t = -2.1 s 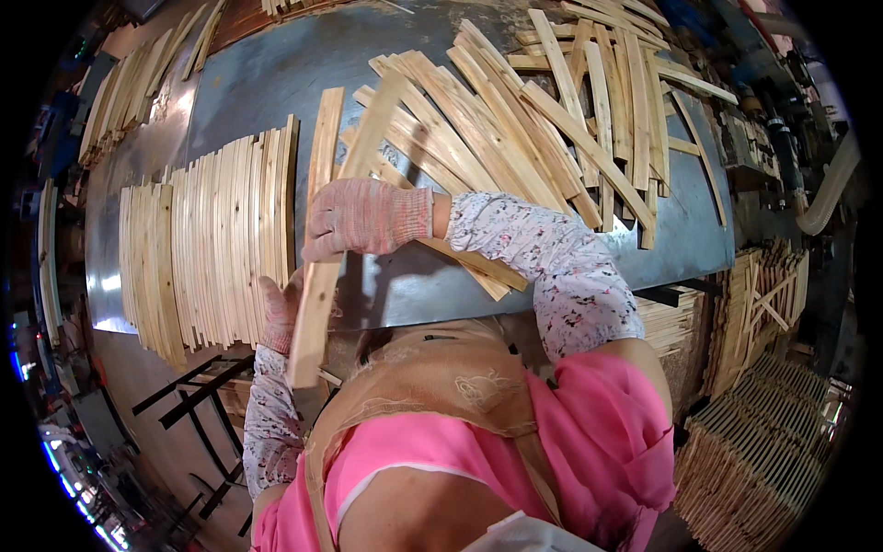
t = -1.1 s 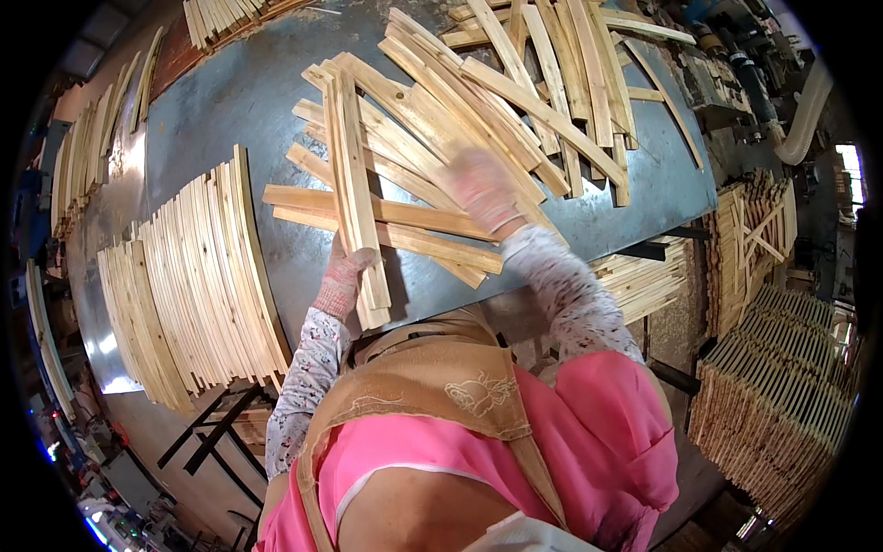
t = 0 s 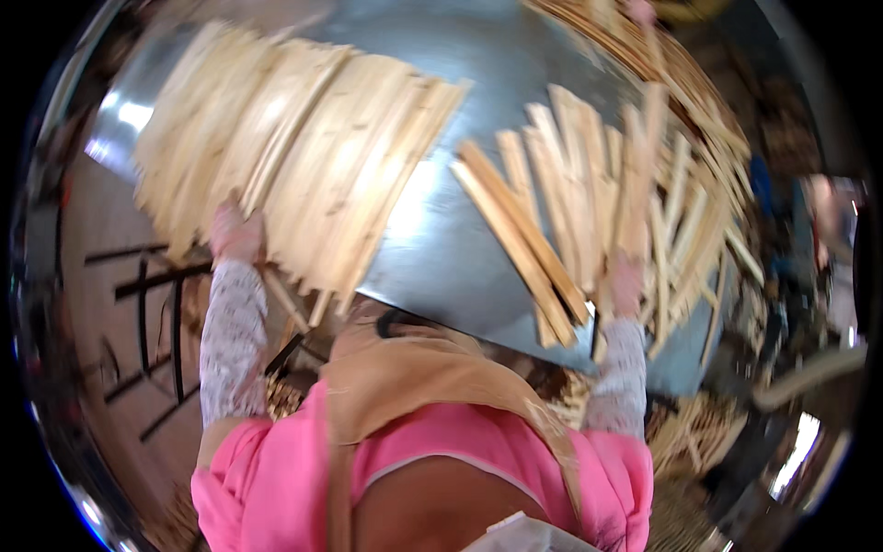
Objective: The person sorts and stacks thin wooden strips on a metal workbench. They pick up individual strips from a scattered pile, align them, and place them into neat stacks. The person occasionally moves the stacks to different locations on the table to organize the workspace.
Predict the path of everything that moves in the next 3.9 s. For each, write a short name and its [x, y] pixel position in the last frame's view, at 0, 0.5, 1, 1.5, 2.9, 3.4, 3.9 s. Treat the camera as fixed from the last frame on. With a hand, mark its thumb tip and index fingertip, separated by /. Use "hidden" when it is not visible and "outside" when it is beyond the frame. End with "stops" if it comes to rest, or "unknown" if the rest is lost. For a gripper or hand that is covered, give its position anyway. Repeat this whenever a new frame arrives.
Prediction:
pale wooden strip: [637, 193] [407, 130] [248, 142] [238, 157] stops
orange-brown wooden strip: [513, 248] [513, 248] [513, 248] [524, 220] [395, 198] [395, 198] [419, 196]
orange-brown wooden strip: [526, 228] [526, 228] [524, 213] [533, 210] [404, 203] [404, 203] [436, 203]
pale wooden strip: [524, 200] [524, 200] [524, 200] [524, 200] [524, 200] [525, 209] [533, 222]
left hand: [260, 207]/[234, 188] [235, 186]/[215, 158] [229, 191]/[220, 172] [324, 214]/[318, 185] [224, 202]/[211, 177] [393, 288]/[377, 247] [387, 272]/[367, 240]
right hand: [613, 258]/[618, 256] [499, 206]/[505, 189] [517, 264]/[535, 232] [528, 223]/[537, 213] [478, 253]/[497, 238] [526, 295]/[545, 282] [528, 289]/[529, 272]

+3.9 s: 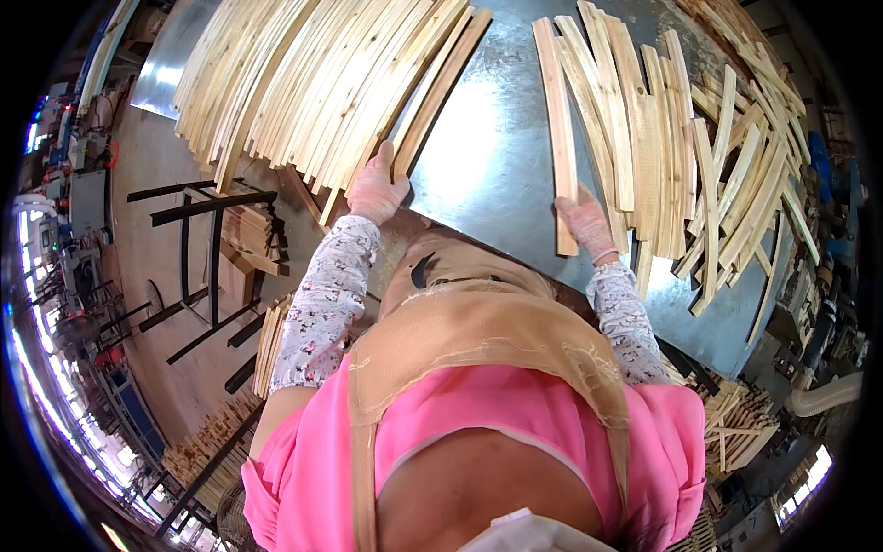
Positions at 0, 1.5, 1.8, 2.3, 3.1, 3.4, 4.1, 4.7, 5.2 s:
pale wooden strip: [560, 131] [500, 115] hidden hidden hidden hidden hidden hidden hidden
small bundle of wooden strips: hidden [481, 119] [484, 117] [481, 114] [478, 124] [469, 127] [424, 68] [481, 102] [471, 101]
pale wooden strip: hidden hidden [630, 122] [641, 103] [507, 134] [493, 132] [451, 118] hidden hidden
pale wooden strip: hidden hidden hidden hidden hidden hidden [662, 97] [668, 113] [529, 118]
left hand: [402, 177]/[384, 148] [453, 140]/[493, 172] [446, 138]/[486, 167] [441, 129]/[490, 164] [447, 152]/[496, 181] [424, 159]/[457, 174] [399, 171]/[363, 149] [451, 200]/[423, 152] [443, 195]/[413, 155]
right hand: [556, 206]/[560, 190] [574, 193]/[599, 178] [669, 181]/[680, 178] [647, 157]/[659, 142] [517, 141]/[522, 141] [479, 141]/[485, 133] [438, 151]/[436, 142] [658, 164]/[680, 158] [499, 214]/[527, 184]

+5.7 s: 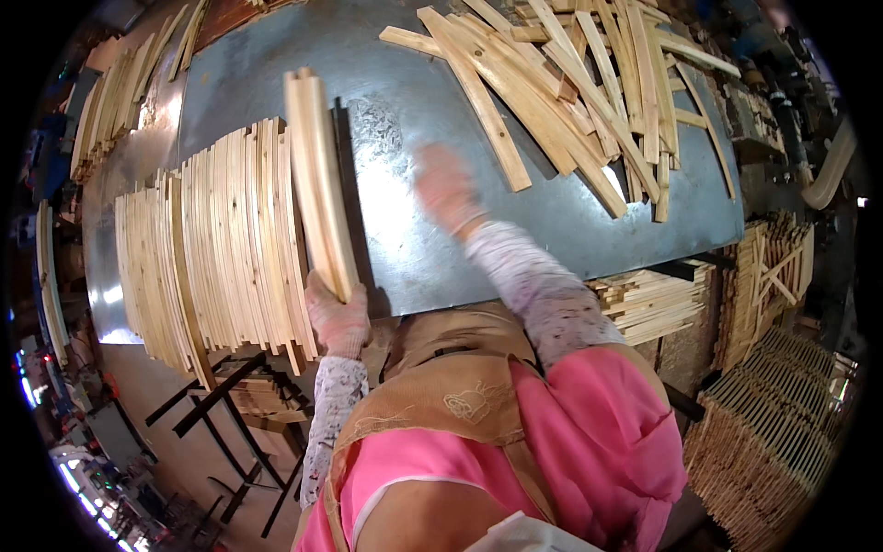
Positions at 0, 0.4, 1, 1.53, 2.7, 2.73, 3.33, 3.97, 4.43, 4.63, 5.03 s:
small bundle of wooden strips: [319, 186] [370, 193] stops
tan wooden strip: [521, 103] [460, 91] [184, 267] [193, 295] hidden hidden hidden hidden hidden hidden hidden
pinkish wooden strip: [479, 99] [479, 99] [476, 97] [397, 169] hidden hidden hidden hidden hidden hidden hidden
pale wooden strip: hidden hidden hidden hidden [651, 142] [678, 167] [643, 294] hidden hidden hidden hidden
wide pale wooden strip: hidden hidden hidden hidden hidden hidden [613, 140] [576, 115] [549, 132] [521, 134] [477, 154]
whitish wooden strip: hidden hidden hidden hidden hidden hidden hidden [605, 80] [606, 93] [606, 100] [533, 30]
left hand: [357, 290]/[306, 275] [357, 252]/[319, 229] [198, 330]/[192, 336] [289, 287]/[261, 262] [486, 235]/[474, 207] [481, 239]/[469, 209] [474, 239]/[466, 205] [557, 208]/[537, 182] [568, 180]/[568, 176] [546, 183]/[549, 172] [494, 197]/[508, 190]
right hand: [421, 177]/[421, 167] [538, 159]/[537, 125] [496, 159]/[506, 138] [407, 272]/[417, 257] [629, 226]/[619, 223] [646, 234]/[636, 232] [614, 289]/[609, 297] [629, 194]/[636, 173] [615, 180]/[626, 158] [617, 195]/[627, 170] [568, 122]/[574, 98]

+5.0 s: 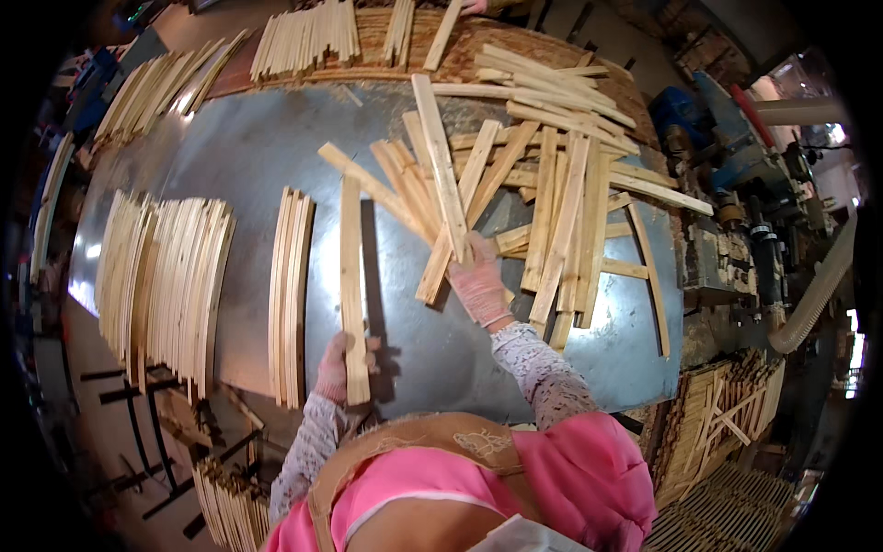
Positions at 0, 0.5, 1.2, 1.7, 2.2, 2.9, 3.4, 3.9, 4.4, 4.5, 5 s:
small bundle of wooden strips: [288, 294] [288, 294] [288, 294] [288, 294] [263, 301] [186, 303] [186, 303] [186, 303] [186, 303] [186, 303] [234, 309]
wide pale wooden strip: [352, 287] [346, 277] [187, 289] [158, 298] [145, 297] hidden hidden hidden hidden hidden hidden
whitish wooden strip: [441, 166] [433, 190] [245, 193] [285, 275] [302, 299] hidden hidden hidden hidden hidden hidden
yellowish wooden strips: hidden hidden hidden hidden hidden hidden [198, 287] [185, 252] [223, 251] [223, 248] hidden
left hand: [342, 332]/[366, 327] [311, 323]/[360, 320] [179, 334]/[177, 329] [151, 341]/[149, 338] [142, 338]/[126, 323] [215, 345]/[192, 321] [207, 337]/[187, 319] [175, 300]/[180, 297] [214, 284]/[223, 277] [212, 286]/[222, 280] [255, 335]/[256, 325]
right hand: [455, 267]/[470, 241] [454, 284]/[466, 257] [262, 262]/[272, 231] [261, 272]/[273, 247] [286, 313]/[316, 294] [211, 210]/[220, 197] [206, 206]/[218, 189] [214, 283]/[209, 269] [230, 335]/[236, 318] [230, 321]/[234, 304] [253, 189]/[269, 177]

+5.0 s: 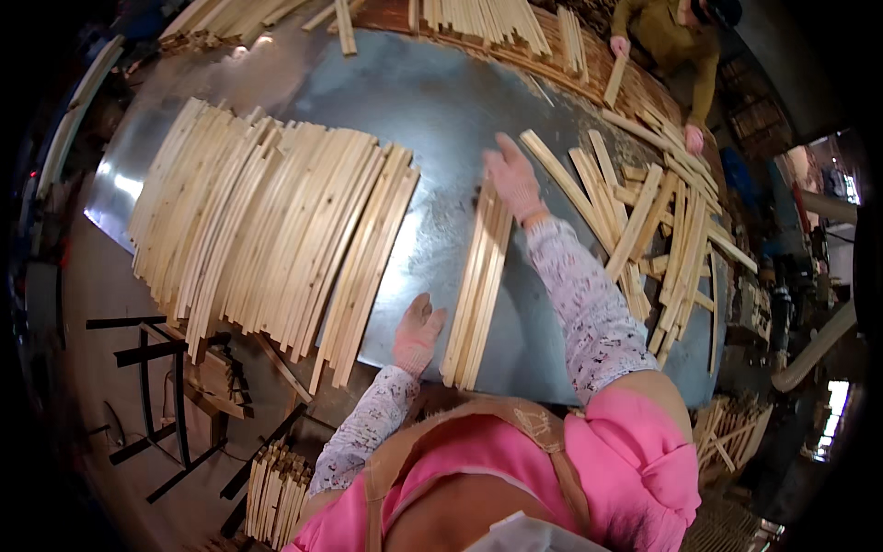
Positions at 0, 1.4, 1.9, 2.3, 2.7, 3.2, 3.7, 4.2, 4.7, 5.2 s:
small bundle of wooden strips: [479, 283] [377, 228] [264, 203] [226, 183] [232, 193] [273, 16] [288, 14] [290, 14] [289, 10] hidden
left hand: [440, 310]/[421, 297] [372, 298]/[363, 263] [253, 290]/[232, 258] [232, 262]/[213, 233] [241, 286]/[211, 264] [260, 61]/[244, 50] [277, 44]/[263, 35] [271, 51]/[265, 38] [287, 32]/[283, 29] [336, 28]/[325, 22]
right hand: [486, 151]/[492, 143] [394, 328]/[403, 288] [370, 267]/[401, 239] [339, 245]/[370, 222] [330, 226]/[365, 201] [326, 225]/[345, 200] [329, 237]/[348, 206] [334, 219]/[352, 190] stops

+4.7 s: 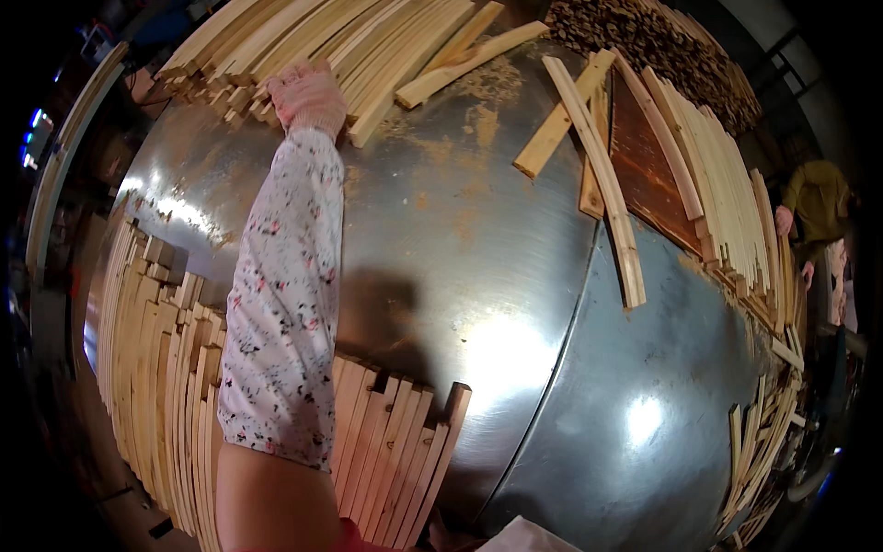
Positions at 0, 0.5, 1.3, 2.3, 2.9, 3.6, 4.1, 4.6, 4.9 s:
tan wooden strip: [469, 59] [493, 73] [461, 71] hidden hidden hidden hidden hidden hidden
pinkish wooden strip: [441, 462] [441, 462] [441, 462] [441, 492] hidden hidden hidden hidden hidden
large bundle of wooden strips: hidden hidden hidden [373, 460] [373, 460] [381, 457] [397, 455] [497, 426] [424, 498]
left hand: [355, 84]/[348, 75] [450, 96]/[429, 76] [390, 116]/[386, 115] [303, 540]/[296, 530] [218, 468]/[212, 440] outside/[299, 532] [369, 470]/[329, 429] outside/[268, 544] [314, 529]/[311, 494]
right hand: [420, 491]/[450, 440] [420, 495]/[450, 444] [422, 505]/[448, 454] [441, 510]/[442, 480] [409, 542]/[424, 509] [406, 505]/[439, 470] [413, 496]/[436, 458] outside/[496, 543] outside/[437, 527]

